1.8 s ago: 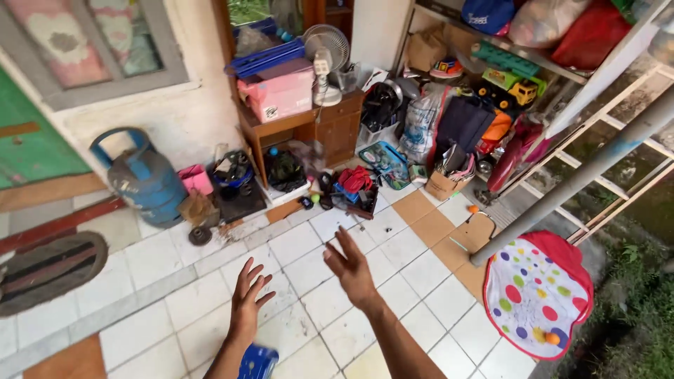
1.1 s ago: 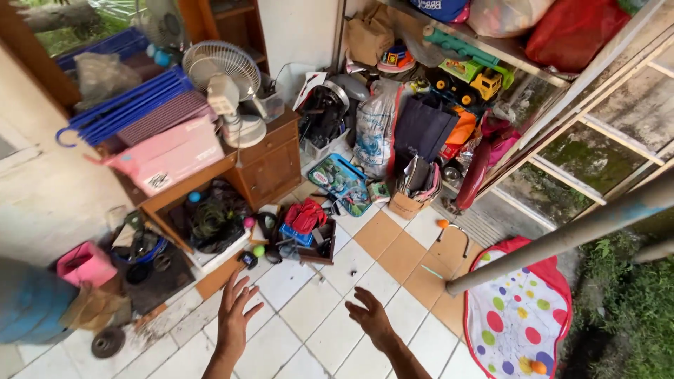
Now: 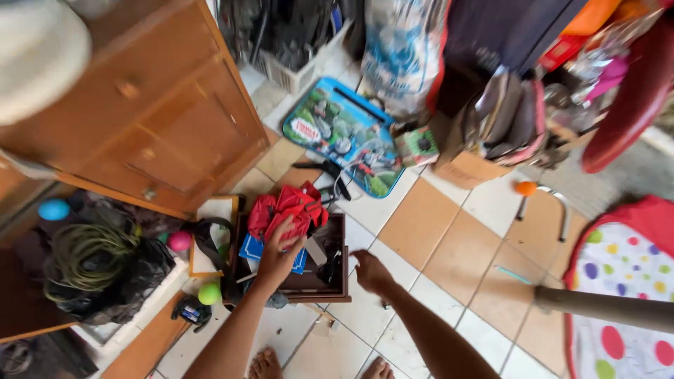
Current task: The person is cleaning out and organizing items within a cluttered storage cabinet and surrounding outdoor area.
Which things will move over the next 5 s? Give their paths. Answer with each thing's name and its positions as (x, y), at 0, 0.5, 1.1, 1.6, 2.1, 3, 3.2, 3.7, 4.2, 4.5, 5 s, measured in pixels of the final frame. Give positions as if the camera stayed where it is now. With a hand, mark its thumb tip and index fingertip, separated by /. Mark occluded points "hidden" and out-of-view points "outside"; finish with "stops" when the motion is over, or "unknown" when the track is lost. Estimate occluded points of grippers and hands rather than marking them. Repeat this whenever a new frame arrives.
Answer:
black-framed eyeglasses: hidden (339, 234) (337, 237) (328, 257) (324, 254) (329, 248) (329, 249) (332, 252) (338, 237) (339, 236) (318, 240)
small dark clip-on lenses: hidden hidden (333, 231) (322, 250) (317, 252) (324, 245) (323, 246) (325, 250) (331, 233) (331, 234) (319, 234)
left hand: (303, 239)/(290, 217) (327, 238)/(323, 209) (327, 240)/(333, 235) (265, 290)/(269, 281) (310, 251)/(312, 247) (320, 235)/(321, 234) (316, 234)/(318, 234) (319, 236)/(320, 240) (328, 215)/(327, 224) (328, 217)/(328, 224) (312, 222)/(316, 226)
right hand: (357, 267)/(350, 254) (342, 220)/(342, 219) (328, 260)/(330, 225) (321, 267)/(324, 257) (321, 270)/(317, 252) (329, 260)/(330, 251) (327, 259)/(326, 250) (329, 260)/(334, 254) (333, 248)/(334, 243) (335, 247)/(336, 242) (317, 247)/(324, 247)

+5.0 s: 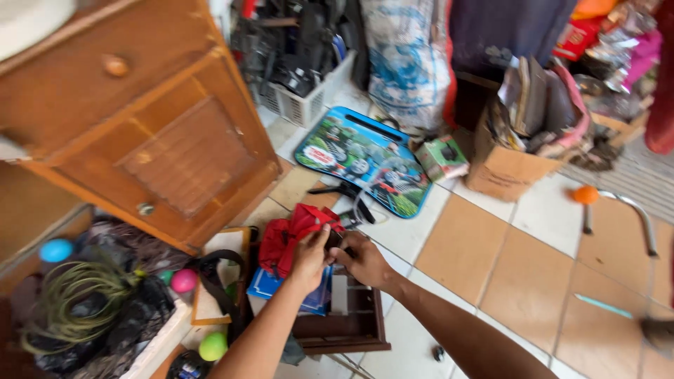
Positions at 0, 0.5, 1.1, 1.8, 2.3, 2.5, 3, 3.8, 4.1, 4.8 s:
red shoulder bag: (290, 237) (290, 237) (290, 237) (290, 237) (290, 237) (290, 237) (290, 237) (296, 235) (238, 217) (188, 283)
blue book: (276, 287) (276, 287) (276, 287) (276, 287) (276, 287) (276, 287) (276, 287) (276, 287) (276, 287) (299, 273)
black-framed eyeglasses: (333, 248) (315, 265) (322, 259) (313, 227) (308, 215) (283, 211) (272, 214) (408, 280) (372, 295) (362, 257)
small dark clip-on lenses: (334, 241) (291, 214) (159, 72) outside hidden hidden hidden hidden hidden hidden
wooden desk drawer with knob: (115, 65) (115, 65) (140, 74) (158, 89) (158, 89) (153, 87) (125, 68) stops
left hand: (324, 227)/(330, 233) (296, 237)/(297, 250) (303, 232)/(304, 246) (285, 205)/(289, 217) (275, 198)/(283, 207) (267, 198)/(275, 207) (254, 202)/(262, 213) (312, 259)/(306, 220) (231, 246)/(223, 211) (287, 290)/(300, 274)
right hand: (331, 255)/(340, 256) (282, 192)/(285, 194) (135, 80)/(154, 72) outside unknown

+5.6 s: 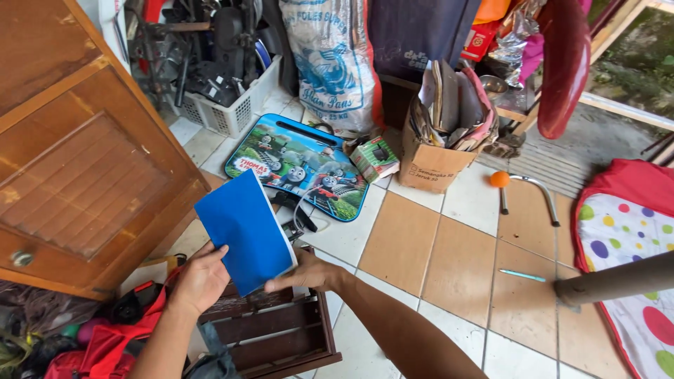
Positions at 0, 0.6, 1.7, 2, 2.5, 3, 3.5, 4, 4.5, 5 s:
blue book: (245, 232) (496, 69) (471, 104) stops
wooden desk drawer with knob: (26, 42) (26, 42) (26, 42) (26, 42) (26, 42) (26, 42) (26, 42) (26, 42) outside outside
black mobile phone: (292, 232) (292, 232) (292, 232) (292, 232) (292, 232) (292, 232) (291, 228) (257, 258) (200, 233) outside
crumpled white tissue: (240, 238) (240, 238) (217, 236) (218, 237) (264, 238) (302, 238) (369, 253) (262, 289) (91, 350) (9, 314)
white cable strip: (298, 207) (298, 207) (298, 207) (298, 207) (300, 213) (325, 220) (388, 239) (287, 251) (229, 219) outside
left hand: (226, 245)/(233, 229) (249, 264)/(247, 259) (239, 325)/(233, 313) (243, 314)/(238, 306) (243, 313)/(238, 307) (248, 293)/(244, 289) (288, 243)/(282, 229) (256, 265)/(261, 253) outside outside
right hand: (269, 290)/(275, 243) (481, 110)/(485, 111) (255, 255)/(254, 250) (245, 250)/(247, 230) (291, 227)/(311, 210) (317, 225)/(333, 226) (375, 243)/(384, 245) (273, 257)/(274, 255) (220, 231)/(226, 219) outside

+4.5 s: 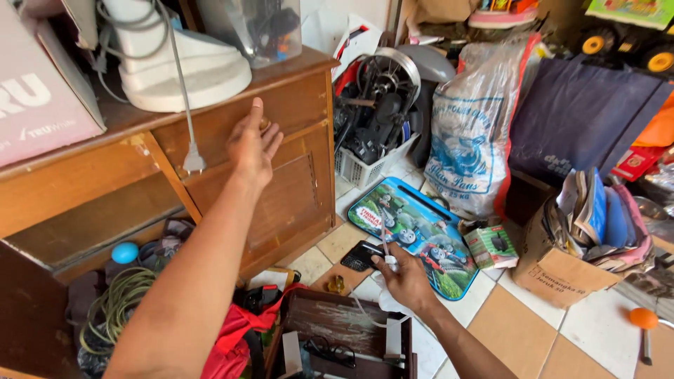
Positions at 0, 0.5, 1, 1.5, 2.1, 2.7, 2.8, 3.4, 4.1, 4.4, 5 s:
black-framed eyeglasses: (330, 352) (330, 352) (330, 352) (330, 352) (330, 352) (330, 352) (325, 375) (387, 305) (424, 286) hidden hidden
wooden desk drawer with knob: (261, 124) (267, 139) (275, 149) (266, 129) (263, 122) stops
black mobile phone: (362, 256) (298, 100) hidden hidden hidden hidden hidden hidden hidden hidden hidden
crumpled white tissue: (392, 301) (381, 274) (370, 245) (359, 215) (453, 378) (431, 373) (426, 372) (404, 366) (463, 341) hidden hidden
white cable strip: (386, 253) (315, 96) (269, 91) (366, 183) (356, 287) (348, 363) (338, 358) hidden hidden hidden (410, 369)
grey cloth: outside outside outside outside outside outside outside (362, 322) (448, 324) (426, 375) outside
grey metal furniture leg: (293, 353) (293, 353) (293, 353) (293, 353) (293, 353) (293, 353) (293, 353) (293, 353) (300, 353) (327, 344) (356, 342)
grey metal furniture leg: (394, 339) (394, 339) (394, 339) (394, 339) (394, 339) (394, 339) (394, 339) (394, 339) (394, 339) (394, 339) outside
left hand: (254, 105)/(258, 118) (266, 123)/(282, 134) (285, 139)/(288, 140) (275, 123)/(271, 118) (321, 282)/(322, 272) outside/(304, 350) outside/(292, 374) (327, 312)/(331, 302) outside/(292, 339) (336, 367)/(312, 330) (351, 343)/(359, 357)
right hand: (375, 260)/(379, 252) (318, 118)/(316, 97) (286, 120)/(276, 101) (350, 178)/(351, 166) (421, 341)/(431, 340) outside/(345, 351) outside/(340, 358) (394, 326)/(396, 315) (445, 304)/(443, 305) (411, 375)/(399, 342) outside/(364, 376)

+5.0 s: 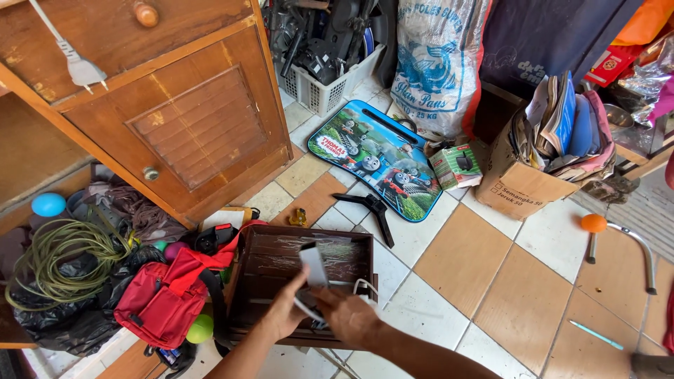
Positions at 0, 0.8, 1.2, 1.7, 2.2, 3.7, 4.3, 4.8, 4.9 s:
red shoulder bag: (163, 300) (163, 300) (163, 300) (163, 300) (163, 300) (153, 293) (166, 240) (310, 285) (328, 279)
crumpled white tissue: hidden hidden (407, 313) (415, 306) (380, 297) (475, 323) (425, 273) (399, 301) (416, 300)
white cable strip: (363, 286) (393, 261) (388, 253) (381, 243) (375, 232) hidden (410, 213) (349, 233) (370, 229)
grey cloth: (382, 295) (392, 302) (389, 296) (398, 281) (363, 276) (457, 313) (408, 255) (374, 298) (393, 293)
grey metal furniture leg: (313, 267) (312, 161) (358, 224) (371, 211) (298, 231) (13, 220) stops
grey metal furniture leg: (310, 306) (327, 195) (363, 263) (372, 249) (336, 249) (92, 173) stops
left hand: (305, 270)/(316, 280) (327, 176)/(322, 176) (363, 243)/(369, 248) (376, 235)/(378, 236) (324, 253)/(319, 239) (207, 315)/(178, 273) (155, 233)/(162, 194) (291, 217)/(292, 225) (289, 201)/(300, 206)
right hand: (337, 314)/(319, 297) (385, 293)/(389, 287) (381, 262)/(381, 272) (383, 260)/(386, 264) (348, 262)/(350, 258) (442, 295)/(457, 291) (390, 239)/(397, 216) (343, 269)/(342, 232) (362, 265)/(363, 232)

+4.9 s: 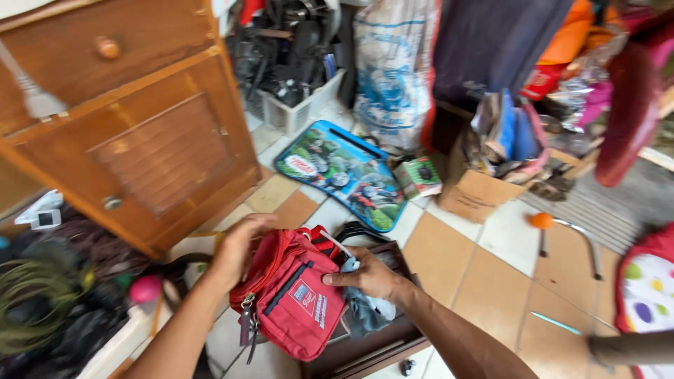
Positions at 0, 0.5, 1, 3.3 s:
red shoulder bag: (295, 295) (489, 119) (494, 132) (494, 132)
crumpled white tissue: (384, 307) (503, 213) (407, 298) (398, 308)
white cable strip: (336, 243) (355, 243) (371, 242) (352, 259)
grey cloth: (362, 303) (489, 190) (387, 283) (373, 299)
black belt: (184, 274) (190, 318) (184, 311) hidden
left hand: (254, 223)/(265, 227) (196, 292)/(166, 290) (197, 338)/(185, 327) unknown
right hand: (331, 279)/(330, 247) (495, 159)/(511, 180) (361, 264)/(368, 264) (355, 286)/(354, 268)

